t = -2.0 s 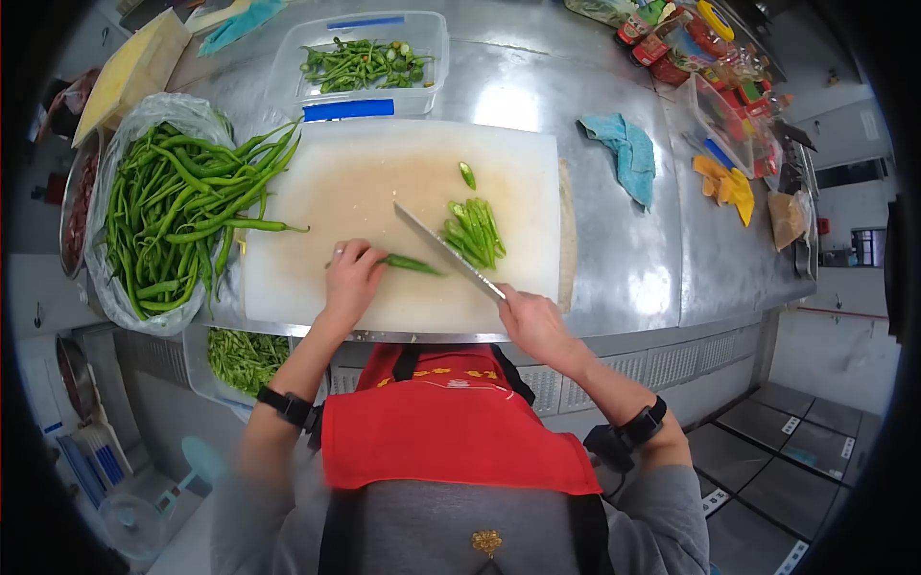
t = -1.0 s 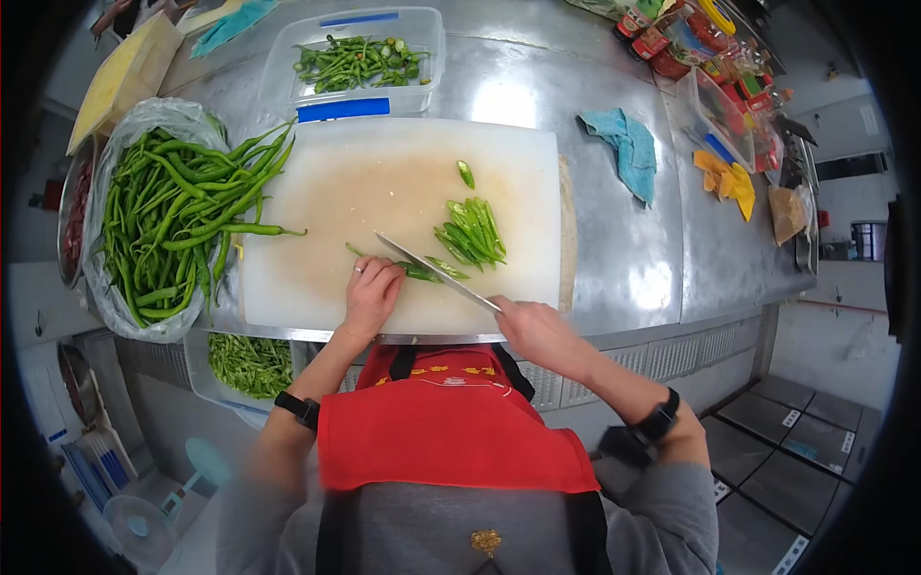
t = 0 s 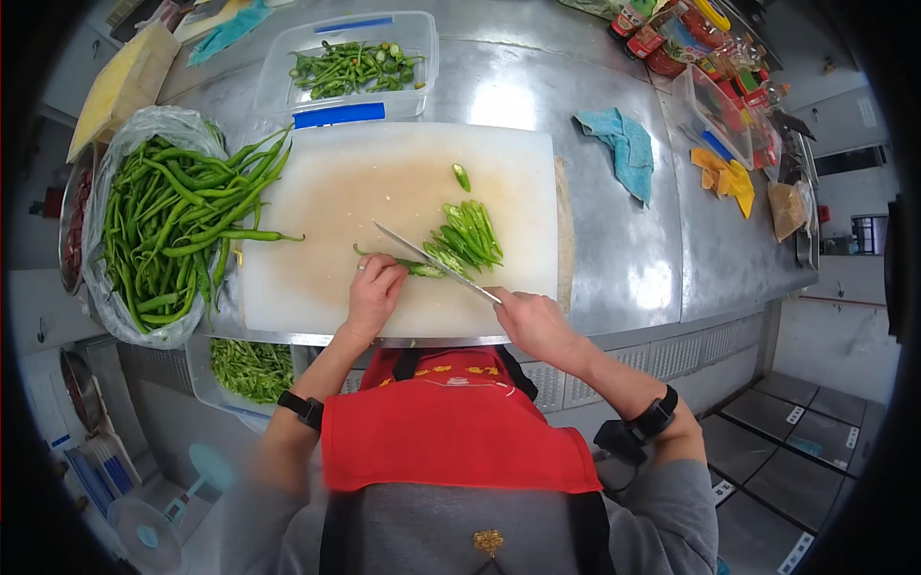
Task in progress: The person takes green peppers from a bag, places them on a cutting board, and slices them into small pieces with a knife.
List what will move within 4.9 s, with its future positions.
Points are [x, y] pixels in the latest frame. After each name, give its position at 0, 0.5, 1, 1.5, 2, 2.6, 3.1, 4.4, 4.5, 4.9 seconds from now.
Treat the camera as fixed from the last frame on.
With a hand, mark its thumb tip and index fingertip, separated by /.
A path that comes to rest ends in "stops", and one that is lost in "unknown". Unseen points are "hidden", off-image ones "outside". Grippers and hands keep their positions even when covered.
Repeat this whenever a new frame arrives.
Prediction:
steel cleaver knife: [437, 262] [432, 269] [423, 262] [426, 277] [460, 238] [458, 240] [460, 239] [429, 275] [422, 268] [443, 251]
long green pepper: [401, 263] [399, 266] [397, 276] [397, 275] [341, 146] hidden hidden hidden hidden hidden
long green pepper: hidden hidden hidden hidden hidden [233, 183] [383, 250] [375, 267] [370, 266] [395, 264]
left hand: [400, 276]/[402, 272] [397, 279]/[398, 276] [386, 285]/[386, 277] [387, 283]/[387, 280] [332, 163]/[324, 152] [235, 193]/[235, 179] [406, 261]/[410, 251] [392, 279]/[391, 276] [390, 280]/[389, 275] [399, 268]/[400, 264]
right hand: [501, 312]/[493, 295] [498, 315]/[491, 299] [487, 310]/[479, 294] [491, 324]/[482, 308] [508, 294]/[507, 282] [507, 298]/[504, 286] [506, 298]/[505, 281] [492, 323]/[484, 307] [483, 315]/[474, 298] [503, 302]/[496, 280]

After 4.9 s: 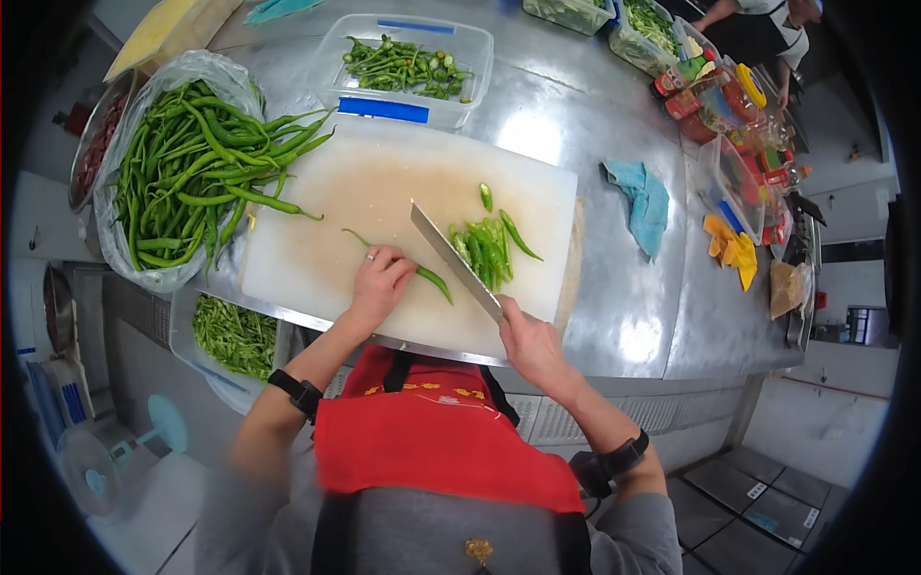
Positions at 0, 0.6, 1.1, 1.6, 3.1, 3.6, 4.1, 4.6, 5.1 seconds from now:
steel cleaver knife: [456, 262] [440, 264] [442, 273] [433, 269] [411, 268] [410, 261] [449, 246] stops
long green pepper: [406, 264] [404, 263] [403, 261] [396, 260] [382, 257] [376, 249] [350, 138] hidden hidden
long green pepper: hidden hidden hidden hidden hidden hidden hidden [226, 162] [320, 223]
left hand: [408, 270]/[410, 266] [406, 270]/[408, 266] [403, 272]/[404, 268] [393, 269]/[394, 263] [375, 265]/[377, 262] [363, 255]/[361, 253] [342, 149]/[336, 147] [215, 171]/[225, 154] [302, 218]/[304, 213]
right hand: [502, 323]/[501, 300] [487, 324]/[486, 307] [487, 331]/[489, 316] [481, 331]/[479, 313] [464, 326]/[464, 310] [462, 324]/[464, 306] [486, 310]/[491, 293] stops

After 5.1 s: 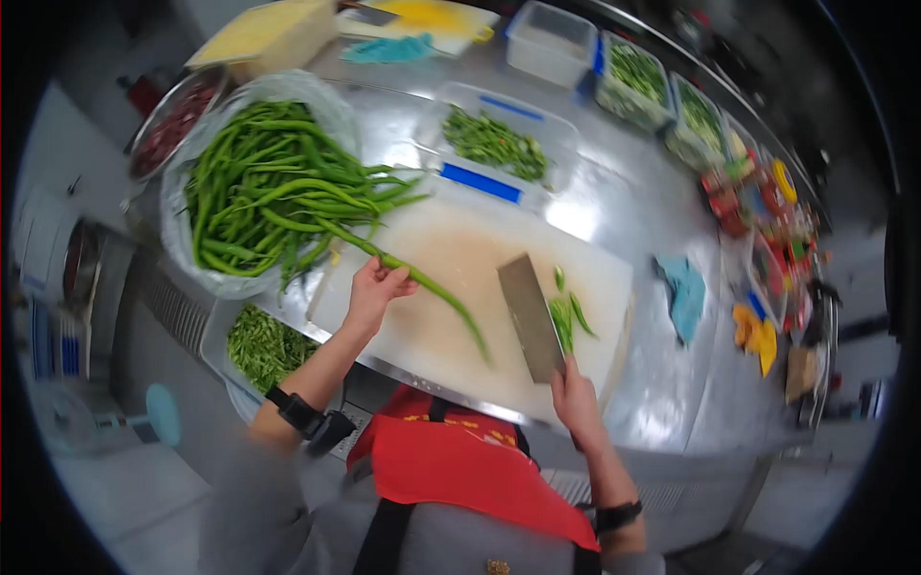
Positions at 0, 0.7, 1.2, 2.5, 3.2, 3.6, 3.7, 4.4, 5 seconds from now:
steel cleaver knife: [531, 319] [541, 326] [534, 335] [518, 325] [530, 337] [527, 332] [517, 327] [519, 331] [513, 335]
long green pepper: [417, 276] [460, 308] [472, 309] [447, 305] [482, 308] [479, 307] [478, 306] [478, 322] [475, 320]
left hand: [403, 268]/[403, 263] [474, 318]/[484, 314] [480, 318]/[486, 314] [455, 316]/[460, 310] [488, 327]/[492, 324] [483, 327]/[487, 324] [483, 327]/[487, 324] [467, 327]/[472, 322] [466, 326]/[472, 322]
right hand: [554, 375]/[561, 361] [567, 383]/[571, 369] [562, 394]/[564, 378] [557, 375]/[557, 364] [570, 389]/[571, 378] [564, 386]/[566, 378] [552, 380]/[556, 372] [555, 383]/[556, 372] [556, 386]/[559, 380]

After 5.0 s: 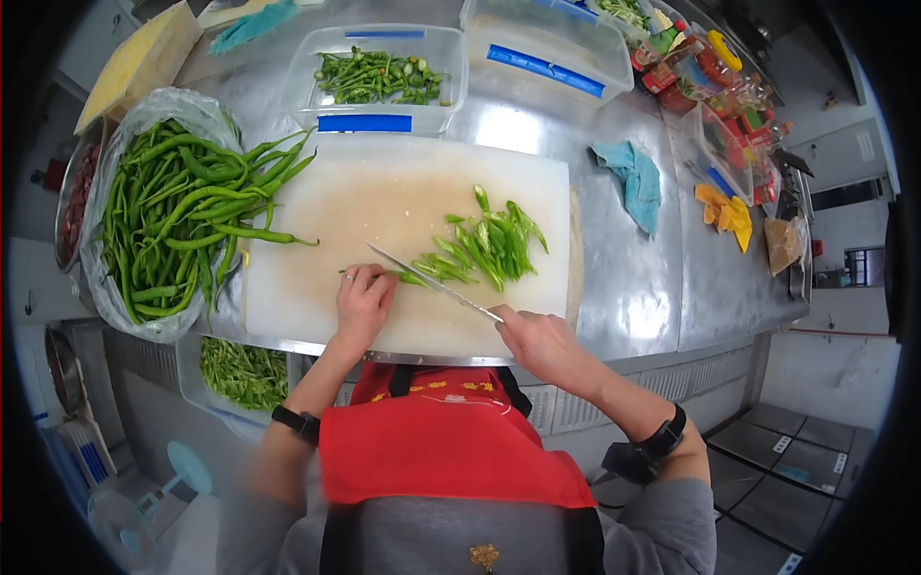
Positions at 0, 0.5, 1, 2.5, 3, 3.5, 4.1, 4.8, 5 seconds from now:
steel cleaver knife: [436, 283] [429, 276] [419, 284] [472, 253] [473, 253] [460, 270] [456, 282] [447, 270] [450, 280]
long green pepper: hidden hidden hidden [217, 198] [389, 246] [395, 260] [390, 264] stops
left hand: [389, 285]/[393, 280] [384, 285]/[385, 278] [380, 282]/[382, 279] [210, 206]/[211, 188] [397, 263]/[416, 245] [414, 268]/[414, 263] [408, 270]/[408, 267] [378, 272]/[380, 261] [386, 272]/[386, 265]
right hand: [502, 328]/[504, 320] [493, 325]/[493, 312] [485, 331]/[486, 321] [518, 305]/[519, 295] [520, 305]/[521, 292] [510, 325]/[508, 310] [510, 332]/[505, 317] [499, 321]/[495, 306] [506, 331]/[501, 315]

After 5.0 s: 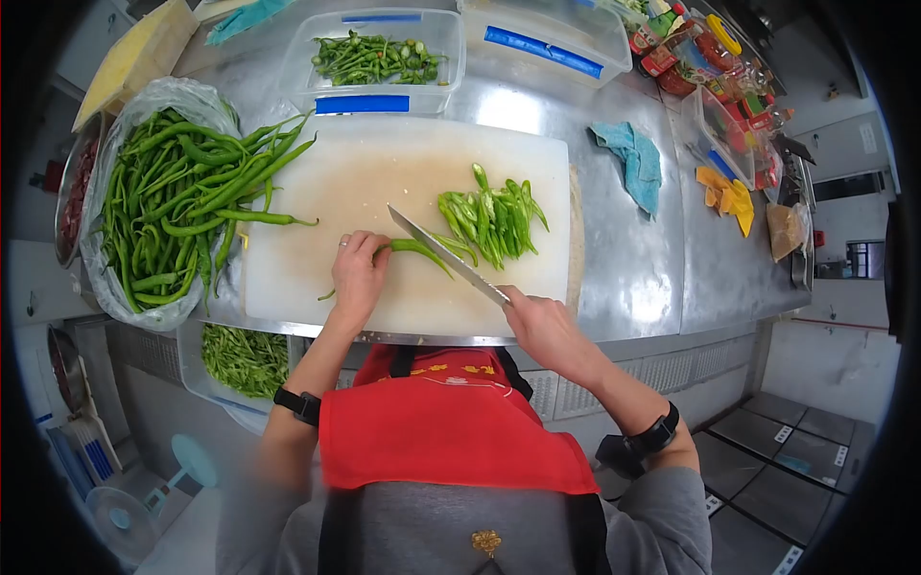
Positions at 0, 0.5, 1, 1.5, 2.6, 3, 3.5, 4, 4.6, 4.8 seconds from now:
steel cleaver knife: [449, 256] [432, 250] [442, 245] [451, 248] [443, 267] [437, 266] [449, 246] [438, 256] [417, 254] [426, 256]
long green pepper: [383, 246] [376, 249] [373, 255] [398, 250] [399, 257] [393, 259] [405, 250] [400, 254] stops
left hand: [384, 251]/[384, 243] [385, 254]/[385, 247] [366, 263]/[365, 249] [398, 257]/[400, 249] [397, 264]/[398, 260] [396, 268]/[395, 263] [398, 258]/[397, 250] [393, 263]/[393, 259] [390, 270]/[390, 267] [390, 271]/[389, 268]
right hand: [507, 307]/[502, 292] [490, 298]/[487, 284] [498, 294]/[493, 277] [511, 301]/[504, 284] [504, 321]/[497, 304] [495, 316]/[491, 302] [507, 304]/[500, 284] [499, 310]/[493, 293] [478, 302]/[476, 290] [490, 309]/[488, 297]

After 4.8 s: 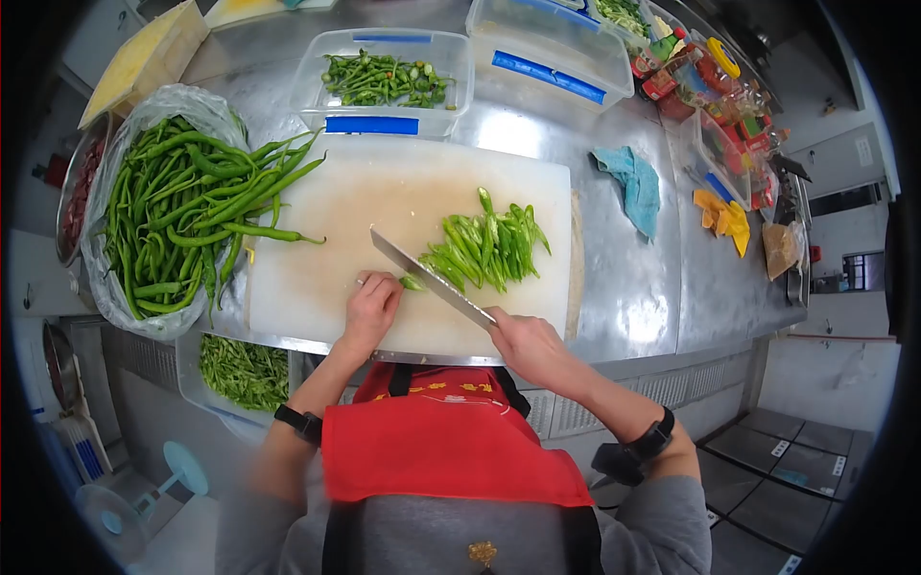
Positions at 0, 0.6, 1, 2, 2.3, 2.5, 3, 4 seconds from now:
steel cleaver knife: [433, 279] [470, 251] [467, 255] [472, 252] [471, 252] [469, 253] [472, 253] [439, 283]
long green pepper: [403, 282] [382, 122] hidden hidden hidden hidden hidden hidden
long green pepper: hidden hidden [258, 196] [356, 262] [365, 270] [391, 273] [393, 272] [378, 275]
left hand: [396, 292]/[396, 289] [364, 152]/[364, 140] [269, 196]/[269, 179] [345, 257]/[337, 248] [366, 275]/[381, 266] [383, 282]/[399, 278] [406, 274]/[415, 263] [395, 283]/[392, 279]
right hand: [495, 331]/[492, 320] [514, 306]/[515, 286] [512, 306]/[513, 293] [513, 307]/[517, 290] [511, 309]/[513, 292] [511, 310]/[513, 293] [515, 307]/[516, 292] [490, 339]/[484, 320]

